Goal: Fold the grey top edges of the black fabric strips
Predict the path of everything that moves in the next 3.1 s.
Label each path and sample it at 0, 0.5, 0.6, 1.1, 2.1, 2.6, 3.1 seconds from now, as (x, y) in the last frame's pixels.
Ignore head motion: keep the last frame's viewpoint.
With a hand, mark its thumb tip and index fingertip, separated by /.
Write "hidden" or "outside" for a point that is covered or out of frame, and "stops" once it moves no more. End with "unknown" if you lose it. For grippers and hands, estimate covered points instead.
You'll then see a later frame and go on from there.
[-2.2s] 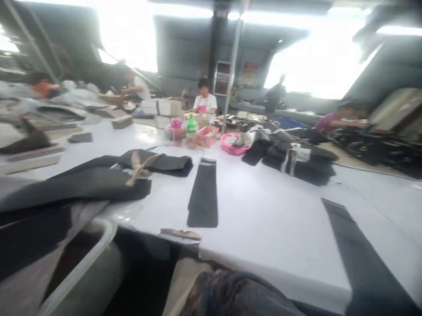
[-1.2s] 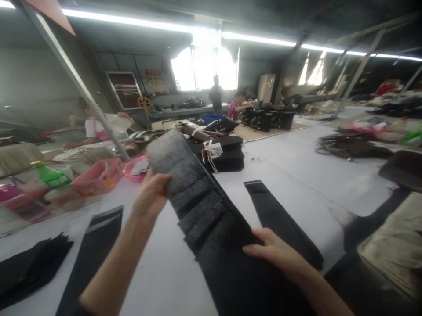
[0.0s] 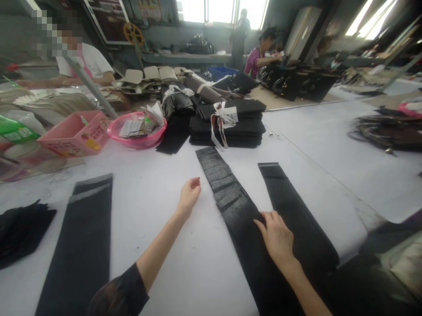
fanned stack of black fabric strips: (243, 224) (234, 219) stops
black fabric strip with wide grey end: hidden hidden hidden (261, 265) (254, 257) (185, 298) outside
left hand: (202, 188)/(201, 180) (241, 268)/(247, 257) (243, 271)/(247, 257) (238, 267)/(244, 257) (246, 265)/(242, 238) (190, 299)/(209, 253) (145, 263)/(154, 250)
right hand: (259, 218)/(261, 215) (256, 225)/(259, 220) (254, 235)/(257, 222) (258, 258)/(252, 240) unknown

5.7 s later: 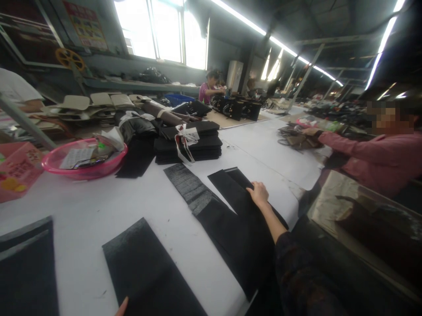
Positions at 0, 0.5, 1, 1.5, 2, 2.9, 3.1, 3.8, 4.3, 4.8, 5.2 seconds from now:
black fabric strip with narrow grey edge: (249, 191) (262, 192) (269, 166) outside outside outside outside outside outside outside (216, 271)
plain black fabric strip: hidden hidden hidden hidden hidden (228, 235) (235, 231) (259, 218) (268, 200) (267, 196) (267, 196)
right hand: (247, 189)/(251, 184) (265, 185)/(267, 186) (282, 169)/(286, 167) (215, 272)/(221, 275) outside (190, 265)/(192, 264) (190, 268)/(194, 267) (237, 203)/(242, 204) (239, 173)/(241, 166) (171, 265)/(167, 267) (207, 232)/(205, 220)

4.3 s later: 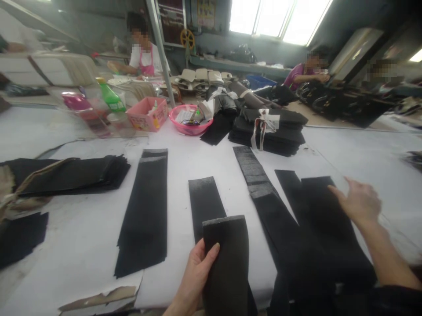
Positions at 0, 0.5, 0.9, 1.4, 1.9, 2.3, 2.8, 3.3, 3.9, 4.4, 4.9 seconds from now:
black fabric strip with wide grey end: (207, 209) (207, 209) (207, 209) (217, 254) (205, 190) stops
black fabric strip with narrow grey edge: (228, 272) (242, 260) (280, 253) (292, 260) (258, 256) (244, 240) (214, 246) (211, 236) (212, 222) (210, 219) (211, 218)
left hand: (219, 243)/(222, 236) (215, 265)/(217, 238) (207, 293)/(223, 274) (205, 293)/(222, 286) outside/(208, 256) (236, 267)/(248, 255) (215, 270)/(215, 256) (195, 205)/(192, 210) (195, 194)/(194, 203) stops
right hand: (331, 182)/(335, 176) (245, 222)/(237, 221) (282, 218)/(276, 207) (282, 208)/(273, 198) (248, 204)/(239, 198) (237, 179)/(233, 173) (220, 193)/(218, 190) (215, 192)/(214, 192) (218, 187)/(219, 192) stops

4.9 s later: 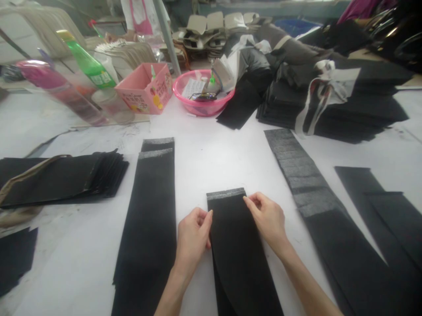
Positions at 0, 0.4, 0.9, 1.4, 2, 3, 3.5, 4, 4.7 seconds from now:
black fabric strip with narrow grey edge: (240, 259) (240, 255) (240, 254) (240, 254) (240, 257) (241, 259) (242, 263) (243, 277) (243, 280)
left hand: (213, 212)/(211, 225) (214, 212)/(211, 227) (214, 212)/(211, 226) (214, 212)/(212, 226) (213, 211)/(211, 225) (211, 214)/(211, 205) (214, 218)/(223, 202) (212, 215)/(221, 202) (215, 204)/(219, 196)
right hand: (246, 197)/(248, 206) (246, 198)/(249, 205) (246, 199)/(249, 205) (246, 199)/(248, 204) (246, 199)/(248, 204) (246, 200)/(246, 198) (247, 198)/(251, 199) (229, 196)/(227, 191) (229, 196)/(225, 195)

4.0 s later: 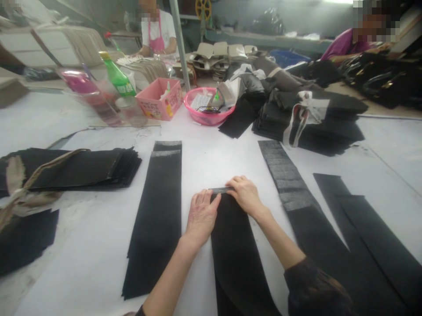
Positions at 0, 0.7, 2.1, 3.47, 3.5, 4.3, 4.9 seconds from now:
black fabric strip with wide grey end: (221, 190) (222, 191) (223, 305) (227, 308) (227, 309) (227, 315) (229, 314)
left hand: (213, 204)/(221, 195) (216, 195)/(220, 190) (218, 199)/(224, 190) (223, 199)/(233, 189) (223, 199)/(233, 189) (214, 196)/(221, 190) (210, 198)/(215, 193)
right hand: (228, 190)/(226, 186) (228, 191)/(224, 189) (233, 192)/(230, 190) (246, 191)/(236, 189) (246, 190)/(237, 188) (231, 193)/(225, 187) (223, 197)/(216, 191)

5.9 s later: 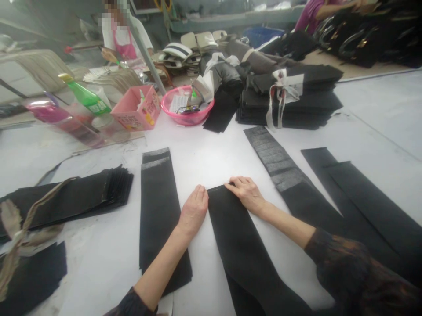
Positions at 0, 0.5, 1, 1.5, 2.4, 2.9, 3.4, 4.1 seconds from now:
black fabric strip with wide grey end: (241, 298) (241, 301) (242, 301) (244, 310) (261, 277) (249, 264) (251, 281) (256, 289)
black fabric strip with narrow grey edge: (244, 248) (242, 249) (245, 250) (247, 258) (258, 268) (248, 258) (251, 275) (256, 283)
left hand: (205, 199)/(208, 191) (203, 195)/(206, 193) (215, 190)/(218, 189) (220, 194)/(221, 196) (223, 200)/(225, 201) (216, 210)/(217, 216) (206, 210)/(209, 206) (210, 213)/(211, 212)
right hand: (232, 189)/(226, 185) (232, 185)/(229, 180) (227, 185)/(226, 185) (225, 191)/(223, 193) (235, 190)/(232, 193) (251, 183)/(248, 187) (236, 184)/(229, 181) (226, 207)/(229, 210)

